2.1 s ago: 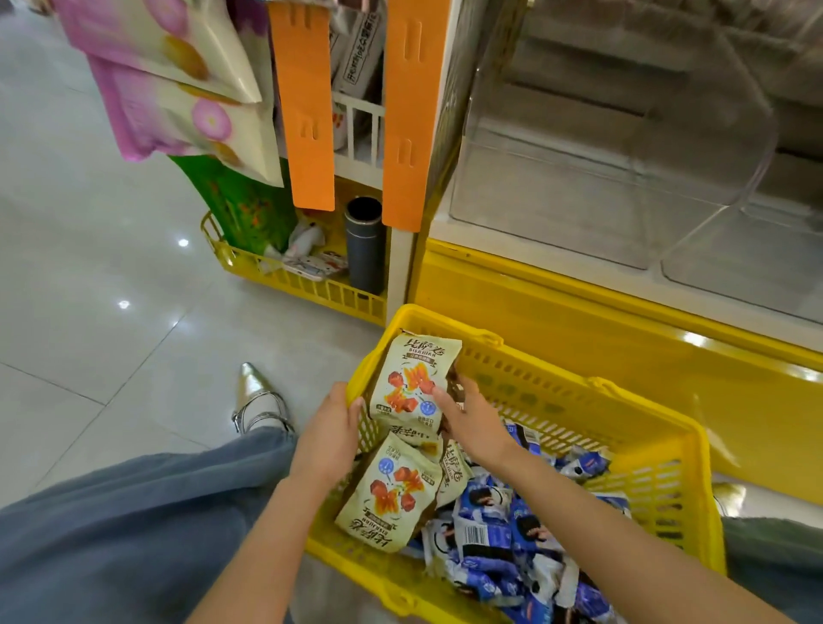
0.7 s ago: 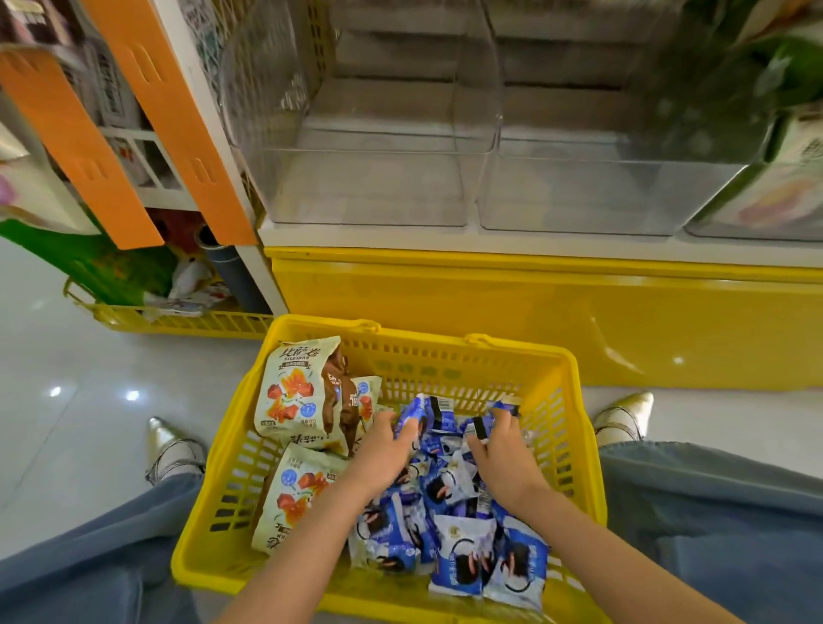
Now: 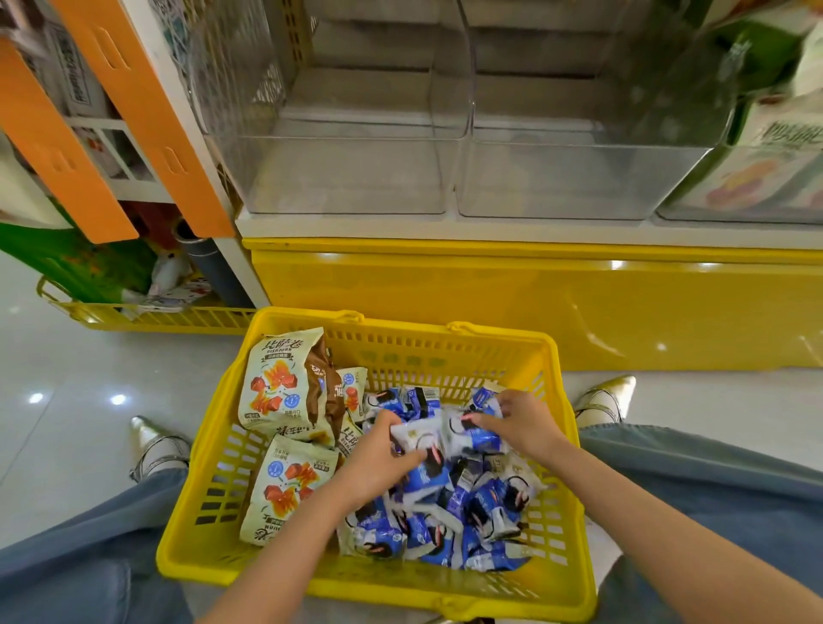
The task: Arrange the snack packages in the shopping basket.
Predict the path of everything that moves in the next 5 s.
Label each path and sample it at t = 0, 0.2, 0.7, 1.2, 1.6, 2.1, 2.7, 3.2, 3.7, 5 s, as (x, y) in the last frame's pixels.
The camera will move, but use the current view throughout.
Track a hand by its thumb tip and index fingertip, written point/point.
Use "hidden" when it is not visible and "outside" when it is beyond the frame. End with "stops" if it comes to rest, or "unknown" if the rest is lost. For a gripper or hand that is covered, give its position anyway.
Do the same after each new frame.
cream and brown snack bag: hidden hidden hidden hidden hidden (504, 478) (505, 489) (507, 461) (377, 411) (279, 480)
blue and white cookie packet: (422, 453) (405, 415) (378, 388) stops
blue and white cookie packet: (473, 435) (461, 414) (457, 416) hidden hidden hidden hidden hidden hidden hidden
blue and white cookie packet: (375, 531) (375, 531) (394, 519) (380, 518) (397, 478) (421, 388) (414, 389) stops
heap of blue cookie packets: (447, 508) (447, 508) (444, 475) (432, 472) stops
left hand: (425, 446)/(408, 432) (406, 404)/(390, 397) (411, 523)/(409, 502) (384, 489)/(384, 495) (378, 438)/(392, 451) (398, 376)/(402, 371) (408, 490)/(418, 468) (433, 462)/(427, 412) (370, 404)/(350, 383) (269, 428)/(278, 411)
right hand: (465, 412)/(498, 420) (471, 406)/(480, 404) (433, 488)/(454, 435) (462, 411)/(475, 380) (500, 484)/(490, 454) (473, 383)/(479, 370) (508, 469)/(494, 450) (503, 411)/(493, 423) (402, 381)/(410, 352) (445, 468)/(441, 462)

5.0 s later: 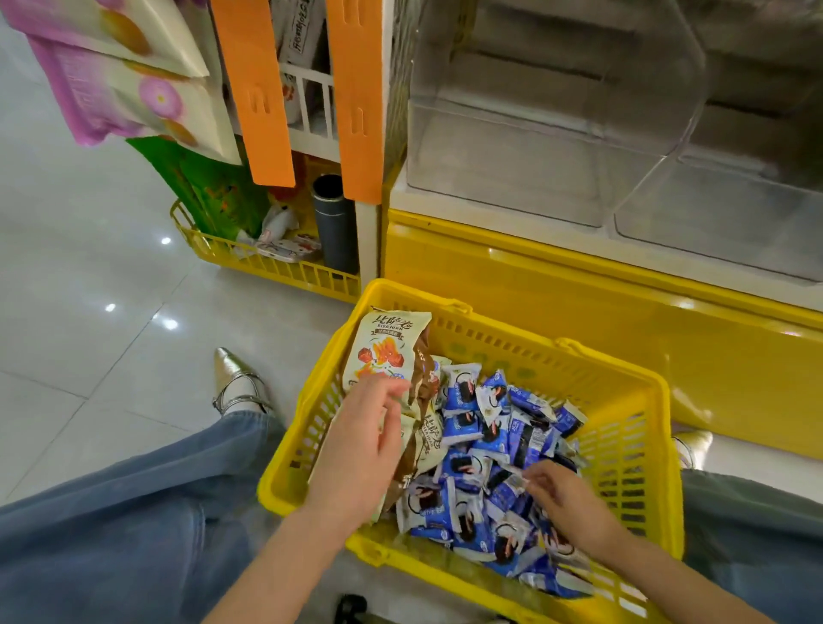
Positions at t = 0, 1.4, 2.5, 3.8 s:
cream and brown snack bag: (392, 450) (354, 448) stops
bunch of blue cookie packets: hidden (463, 429) (491, 464) (449, 448)
left hand: (403, 400)/(413, 385) (481, 405)/(464, 401) (510, 447)/(501, 440) (476, 442)/(472, 420)
right hand: (525, 481)/(519, 474) (520, 487)/(522, 481) (502, 465)/(493, 443) (544, 449)/(545, 428)

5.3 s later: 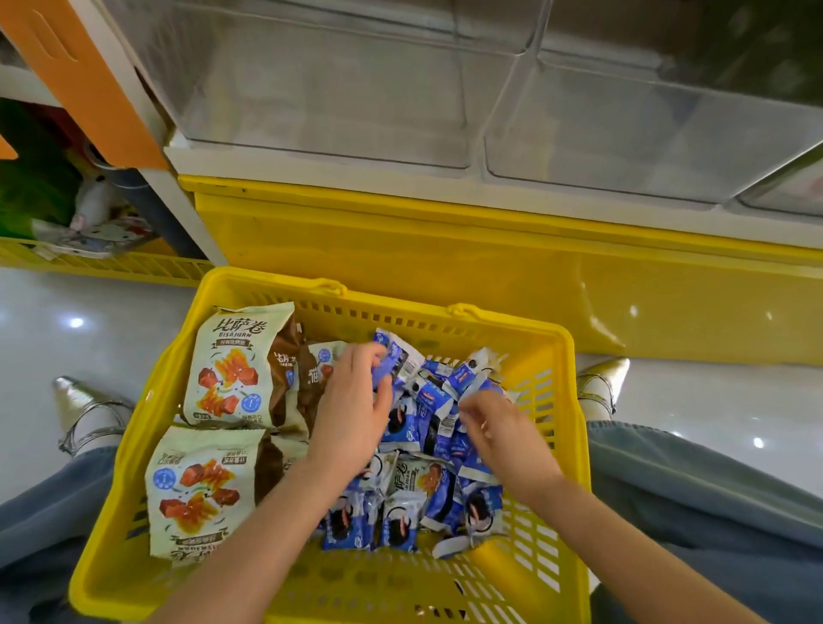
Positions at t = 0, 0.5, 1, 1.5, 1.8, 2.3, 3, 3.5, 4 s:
cream and brown snack bag: (419, 477) (419, 477) (409, 480) (422, 502) (425, 519) (429, 501) (216, 348) (215, 340) (215, 340)
bunch of blue cookie packets: (393, 363) (391, 381) (391, 381) (391, 381) (391, 381) (391, 381) hidden hidden hidden
blue and white cookie packet: (373, 473) (380, 476) (366, 465) (366, 471) (363, 477) (308, 516) (91, 524) (326, 518) (425, 402)
left hand: (391, 371)/(387, 347) (386, 491)/(390, 439) (387, 469)/(375, 433) (387, 474)/(375, 444) (386, 472)/(372, 439) (318, 463)/(331, 436) (145, 454)/(148, 440) (271, 482)/(279, 468) (117, 449)/(134, 431)
right hand: (461, 414)/(455, 403) (445, 495)/(444, 486) (426, 467)/(434, 477) (421, 503)/(436, 480) (425, 499)/(433, 493) (451, 461)/(471, 472) (253, 357)/(269, 360) (349, 487)/(343, 466) (425, 395)/(435, 367)

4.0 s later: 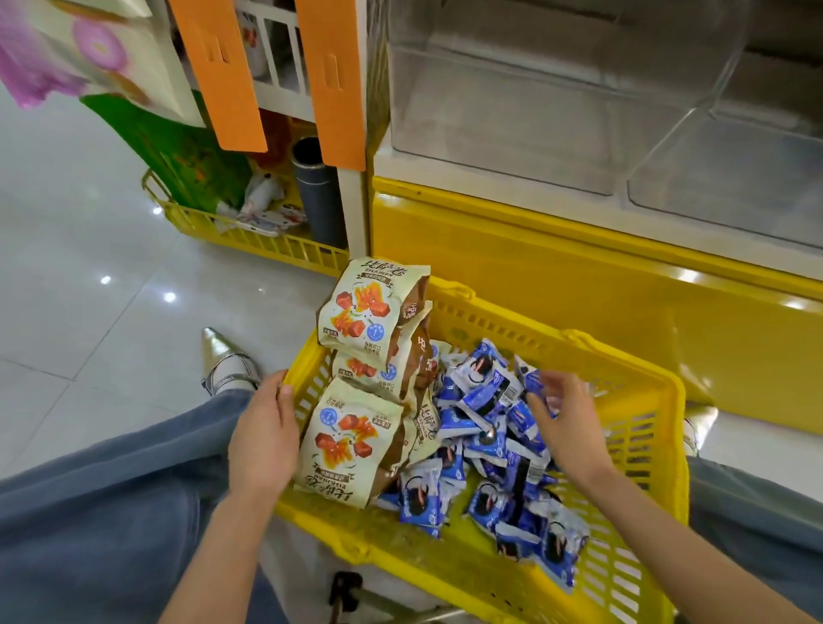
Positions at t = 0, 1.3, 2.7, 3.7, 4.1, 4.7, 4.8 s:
cream and brown snack bag: hidden hidden hidden hidden (473, 490) (425, 493) (424, 497)
pair of blue cookie packets: (423, 494) (459, 481) (356, 415) (547, 388) hidden hidden hidden
heap of blue cookie packets: (498, 457) (498, 457) (498, 457) (518, 455) (522, 453) (524, 444) (524, 444)
left hand: (288, 379)/(292, 370) (414, 419)/(427, 411) (368, 407)/(353, 374) (543, 397)/(522, 371) (540, 377)/(539, 353) (287, 390)/(286, 380) (286, 388)/(286, 382)
right hand: (528, 391)/(537, 369) (471, 461)/(473, 465) (394, 484)/(394, 503) (579, 398)/(601, 385) (563, 402)/(564, 386) (437, 495)/(435, 489) (430, 493)/(433, 497)

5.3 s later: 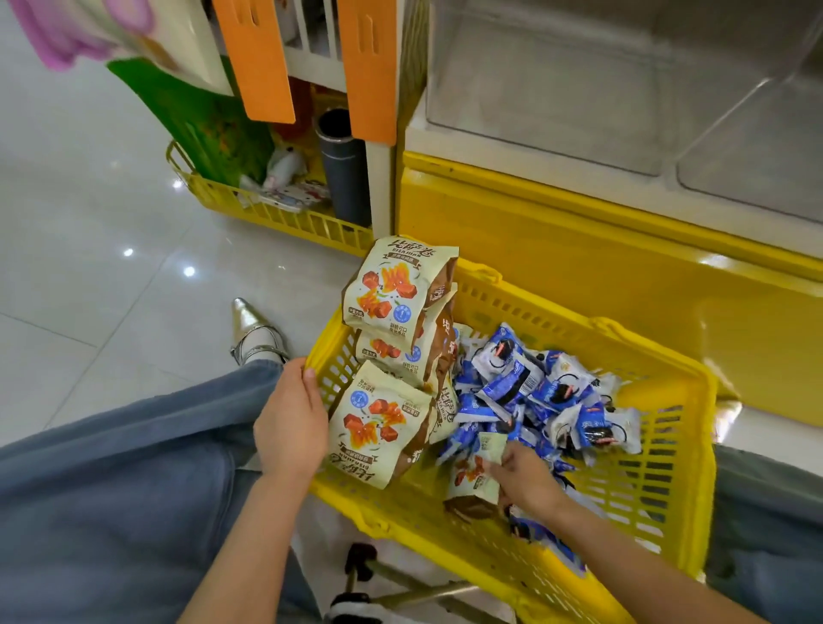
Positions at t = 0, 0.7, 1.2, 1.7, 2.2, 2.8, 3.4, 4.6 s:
cream and brown snack bag: (477, 473) (461, 481) (348, 402) (359, 417) (338, 413) stops
heap of blue cookie packets: (540, 405) (540, 405) (540, 405) (540, 405) (531, 429) (542, 431) (534, 439) (525, 456)
left hand: (308, 364)/(309, 361) (447, 449)/(423, 408) (284, 390)/(305, 403) (319, 388)/(319, 362) (519, 381)/(479, 334) (530, 398)/(508, 358) (517, 471)/(515, 444) (496, 403)/(485, 375)
right hand: (481, 457)/(502, 467) (509, 409)/(479, 386) (343, 395)/(388, 372) (486, 411)/(502, 369) (547, 391)/(578, 358) (550, 409)/(561, 381) (545, 499)/(556, 486) (517, 405)/(534, 380)

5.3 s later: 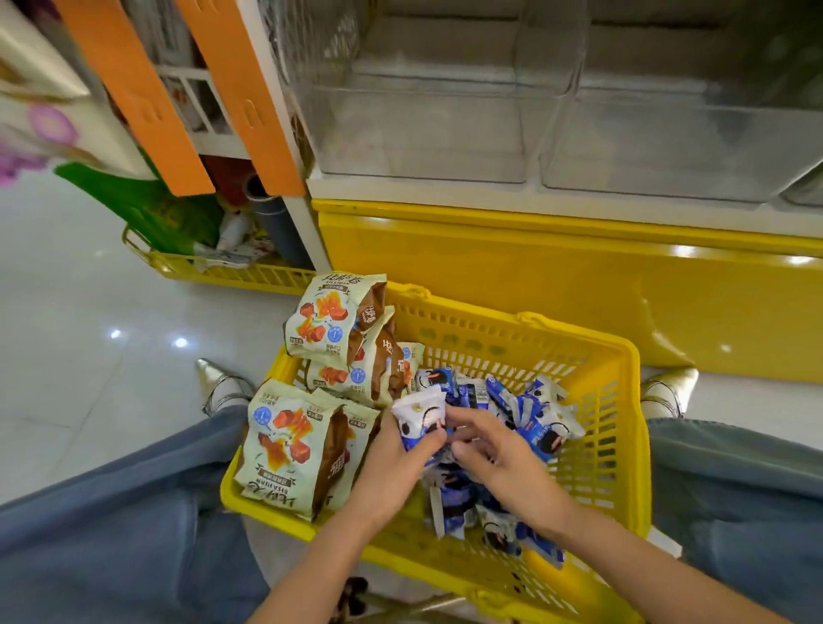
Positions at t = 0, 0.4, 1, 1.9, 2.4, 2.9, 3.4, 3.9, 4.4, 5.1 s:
blue and white cookie packet: (420, 419) (363, 381) (379, 360) (383, 362) (432, 413) (459, 426) hidden hidden hidden hidden
heap of blue cookie packets: (502, 444) (502, 444) (502, 444) (502, 444) (502, 444) (491, 453) (493, 452) (487, 446) (486, 464) (489, 459)
left hand: (445, 426)/(428, 391) (384, 389)/(362, 363) (399, 371)/(379, 339) (401, 375)/(383, 342) (453, 415)/(442, 394) (453, 417)/(439, 384) (466, 419)/(450, 401) (490, 496)/(480, 476) (458, 383)/(434, 361) (485, 383)/(473, 370)
right hand: (451, 439)/(436, 407) (425, 473)/(419, 455) (420, 479)/(415, 449) (389, 497)/(387, 478) (487, 510)/(478, 491) (504, 415)/(518, 374) (511, 417)/(514, 391) (502, 494)/(510, 479) (509, 392)/(548, 393) (501, 389)/(524, 388)

